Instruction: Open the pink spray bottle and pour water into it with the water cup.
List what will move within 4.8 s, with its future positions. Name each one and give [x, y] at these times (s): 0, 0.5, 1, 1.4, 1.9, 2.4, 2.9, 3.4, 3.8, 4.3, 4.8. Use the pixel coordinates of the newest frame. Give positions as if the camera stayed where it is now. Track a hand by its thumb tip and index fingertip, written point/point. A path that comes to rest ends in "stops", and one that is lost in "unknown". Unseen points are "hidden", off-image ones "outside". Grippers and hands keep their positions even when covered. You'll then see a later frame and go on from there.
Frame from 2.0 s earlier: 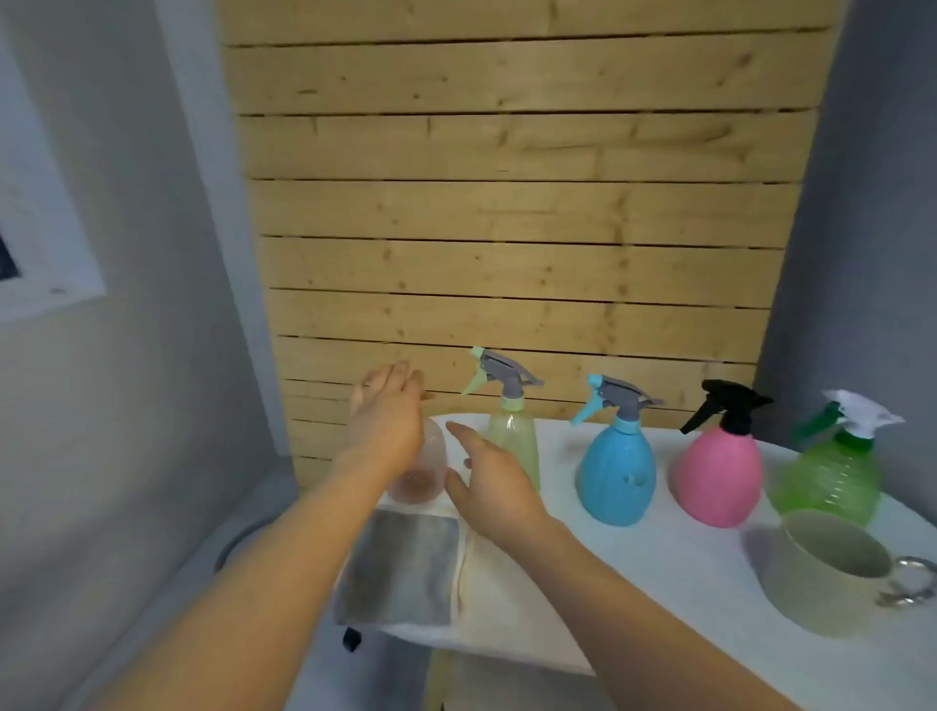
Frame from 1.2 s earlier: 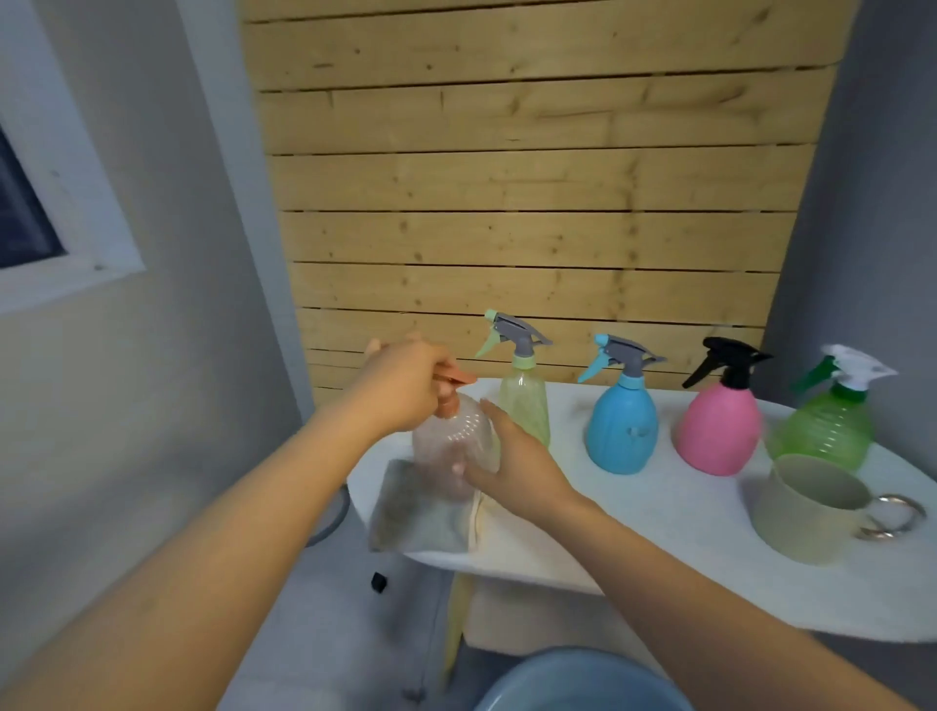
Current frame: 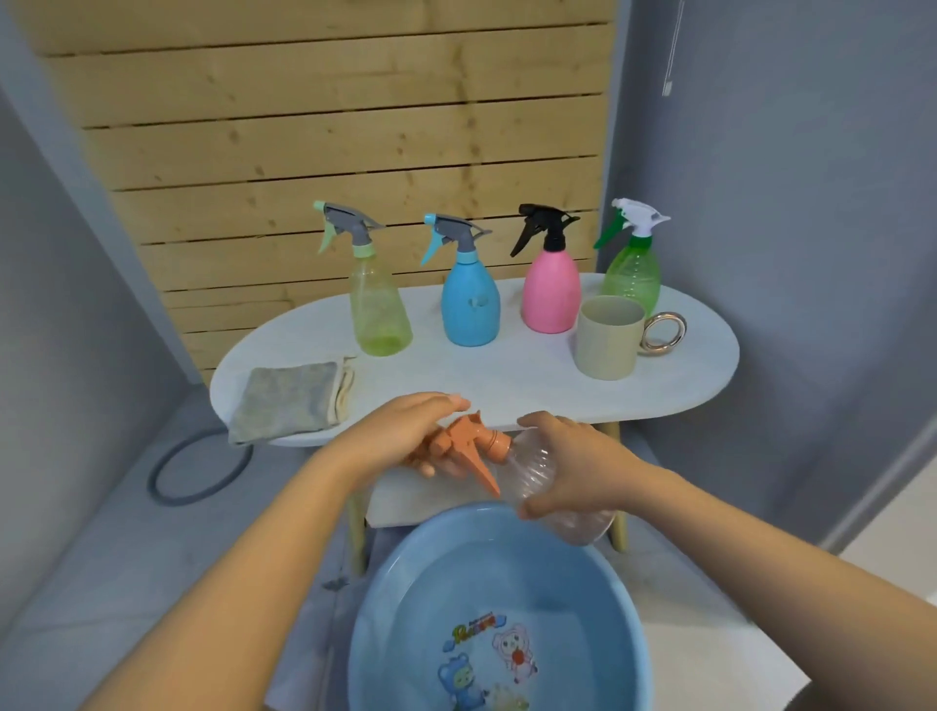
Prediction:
translucent pink ribbed bottle: [553, 484] [552, 470] [558, 469] [549, 451] [608, 493] [563, 496] [524, 517] [485, 464] [494, 409] [532, 388] [523, 401]
salmon trigger spray head with tube: [468, 441] [464, 427] [473, 411] [428, 427] [348, 400] [420, 401] stops
beige mug with metal ring handle: [609, 337] [609, 337] [609, 337] [609, 337] [609, 337] [609, 337] [609, 337] [609, 337] [609, 337] [608, 336] [582, 344]
left hand: [464, 403]/[473, 409] [475, 389]/[439, 420] [474, 436]/[487, 395] [438, 389]/[428, 410] [339, 363]/[360, 402] [415, 381]/[400, 371] [424, 417]/[434, 424] [499, 477]/[467, 423] [514, 424]/[485, 377] [552, 397]/[509, 350] [554, 414]/[493, 349]
right hand: [514, 508]/[516, 415] [514, 499]/[513, 400] [519, 477]/[523, 397] [522, 486]/[514, 393] [560, 500]/[564, 443] [522, 496]/[524, 438] [483, 513]/[498, 451] [459, 438]/[476, 434] [649, 330]/[652, 292] [650, 344]/[646, 307] [634, 336]/[632, 349]

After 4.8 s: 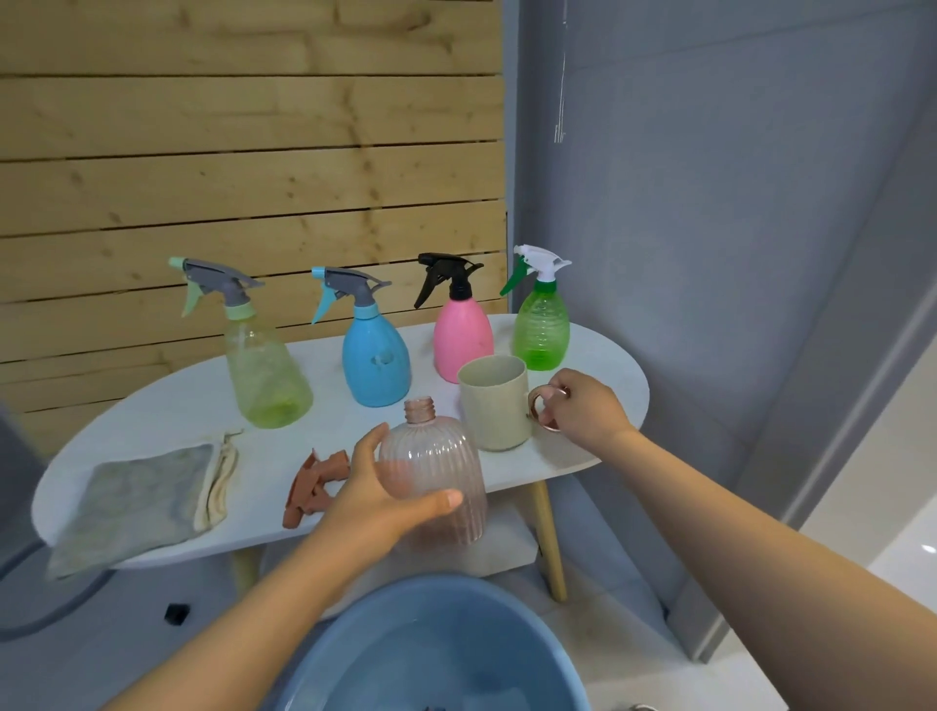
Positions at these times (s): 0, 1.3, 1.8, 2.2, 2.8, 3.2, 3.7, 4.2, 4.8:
translucent pink ribbed bottle: [433, 478] outside outside outside outside outside outside stops
beige mug with metal ring handle: [495, 402] [439, 686] [438, 698] outside [429, 689] [420, 659] [415, 653] [410, 649] [407, 643]
left hand: [465, 498]/[396, 419] outside/[339, 710] outside outside outside/[327, 695] outside/[332, 680] outside/[337, 671] stops
right hand: [547, 389]/[546, 403] [454, 672]/[452, 669] [458, 710]/[453, 693] [459, 692]/outside [471, 666]/[496, 677] [459, 636]/[483, 656] [448, 628]/[475, 648] [444, 622]/[473, 648] [439, 619]/[466, 643]

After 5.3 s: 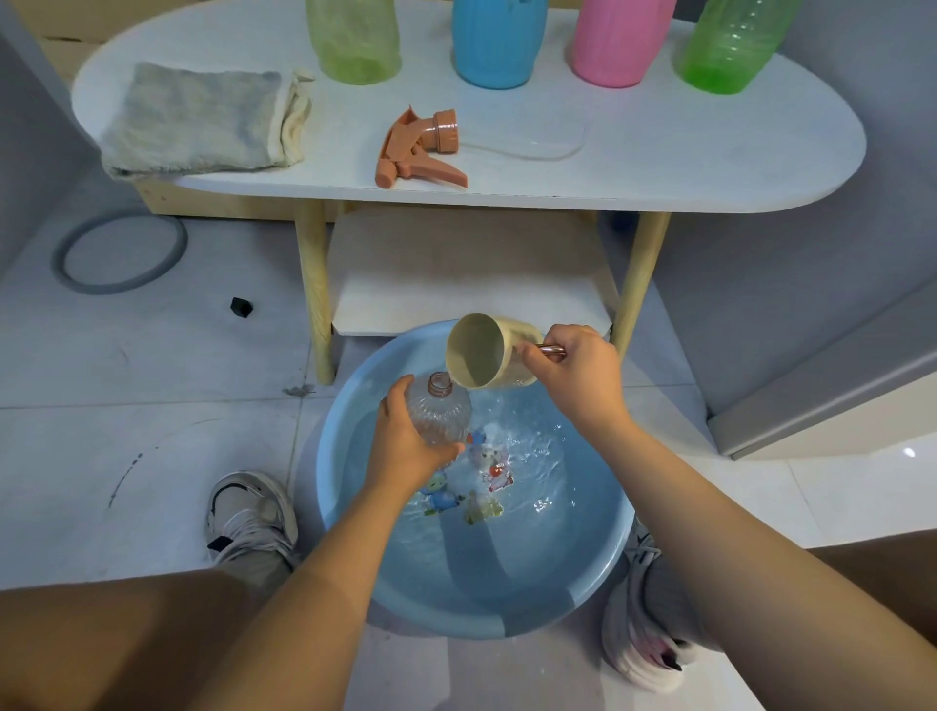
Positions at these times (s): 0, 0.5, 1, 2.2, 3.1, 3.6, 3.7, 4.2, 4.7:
beige mug with metal ring handle: [489, 352] [487, 349] [486, 346] [485, 338] [482, 331] [479, 328] [478, 327] [483, 334] [529, 417]
right hand: [522, 342]/[551, 367] [519, 341]/[546, 364] [511, 344]/[544, 364] [506, 343]/[540, 361] [502, 340]/[530, 362] [498, 342]/[529, 363] [498, 342]/[529, 364] [506, 340]/[537, 367] [546, 396]/[558, 413]

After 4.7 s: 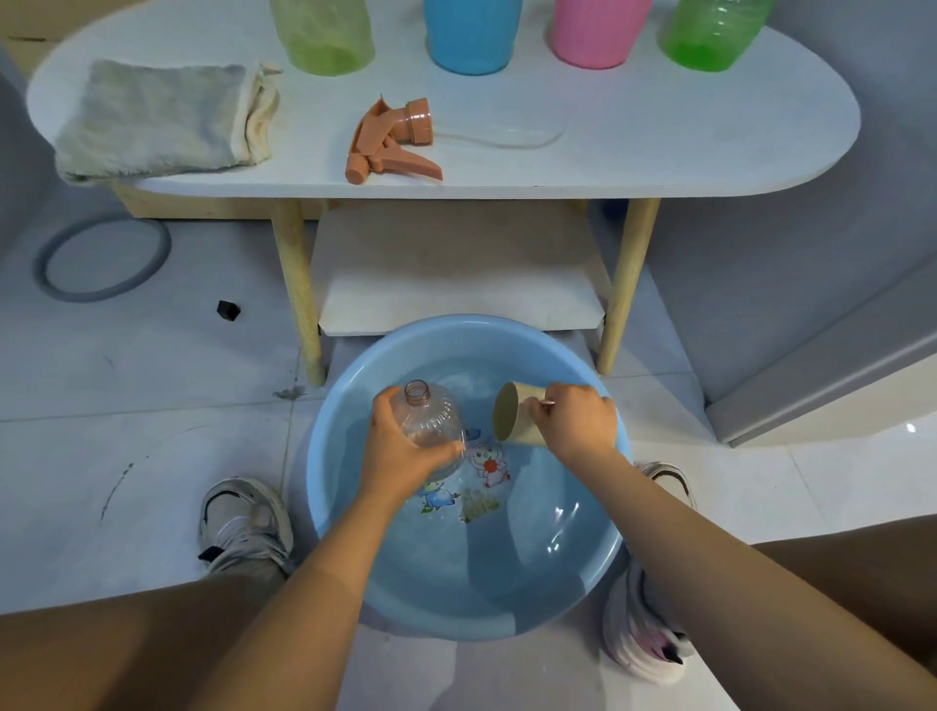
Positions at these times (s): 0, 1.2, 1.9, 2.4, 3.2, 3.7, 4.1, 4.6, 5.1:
beige mug with metal ring handle: [521, 413] [496, 391] [467, 350] [466, 343] [467, 336] [466, 334] stops
right hand: [538, 392]/[551, 409] [537, 386]/[565, 402] [503, 345]/[539, 372] [496, 344]/[529, 366] [496, 341]/[528, 364] [493, 343]/[520, 365] [490, 339]/[515, 365] [486, 339]/[514, 363] [479, 344]/[511, 368]

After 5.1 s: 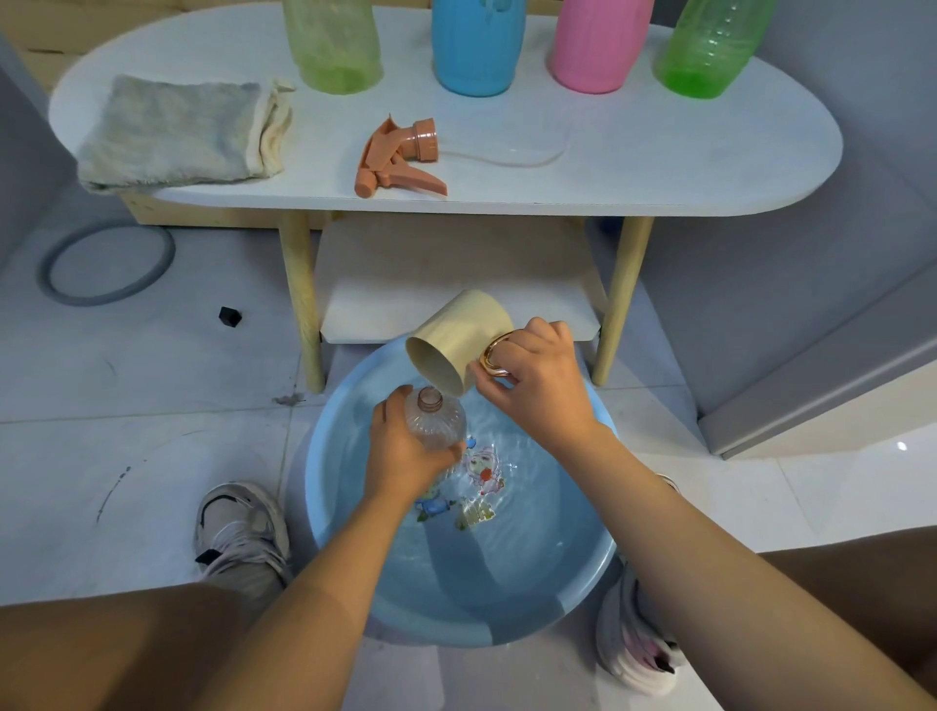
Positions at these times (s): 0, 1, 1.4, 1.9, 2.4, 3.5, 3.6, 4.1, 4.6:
translucent pink ribbed bottle: [435, 419] [431, 419] [416, 418] [414, 417] [427, 421] [436, 419] stops
beige mug with metal ring handle: [460, 340] [515, 382] [528, 434] [504, 429] [487, 370] [467, 351] stops
left hand: [462, 444]/[414, 390] [460, 442]/[407, 392] [449, 440]/[394, 389] [447, 437]/[388, 385] [458, 442]/[403, 392] [465, 444]/[421, 396] stops
right hand: [479, 353]/[509, 376] [535, 371]/[552, 397] [528, 420]/[536, 436] [537, 420]/[562, 434] [522, 365]/[555, 390] [497, 358]/[522, 380] [495, 357]/[521, 380] stops

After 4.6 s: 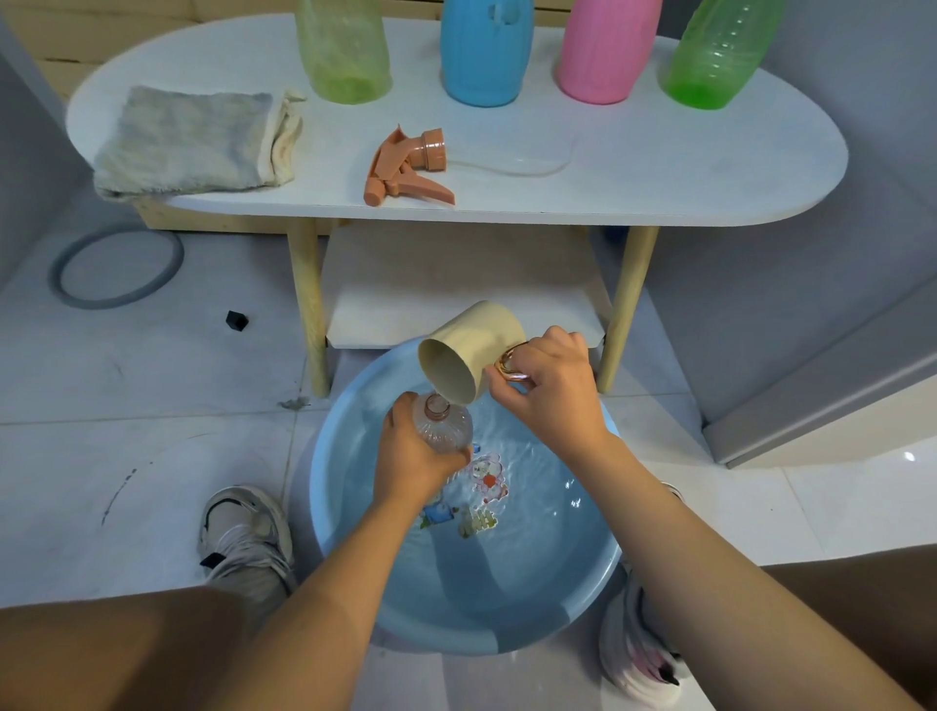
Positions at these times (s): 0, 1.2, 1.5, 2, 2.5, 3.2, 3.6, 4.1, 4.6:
beige mug with metal ring handle: [468, 352] [463, 341] [458, 345] [512, 361] [537, 443] [510, 413] [486, 368] [472, 358] [470, 350]
left hand: [471, 450]/[425, 400] [473, 444]/[421, 397] [473, 443]/[425, 398] [465, 444]/[419, 396] [465, 438]/[402, 386] [458, 442]/[408, 400] [466, 442]/[414, 399] [472, 442]/[422, 402] [472, 446]/[426, 408]
right hand: [496, 359]/[523, 386] [490, 358]/[520, 380] [486, 360]/[515, 383] [532, 373]/[545, 400] [540, 428]/[546, 441] [547, 409]/[580, 422] [520, 368]/[557, 391] [499, 364]/[525, 391] [496, 361]/[522, 385]

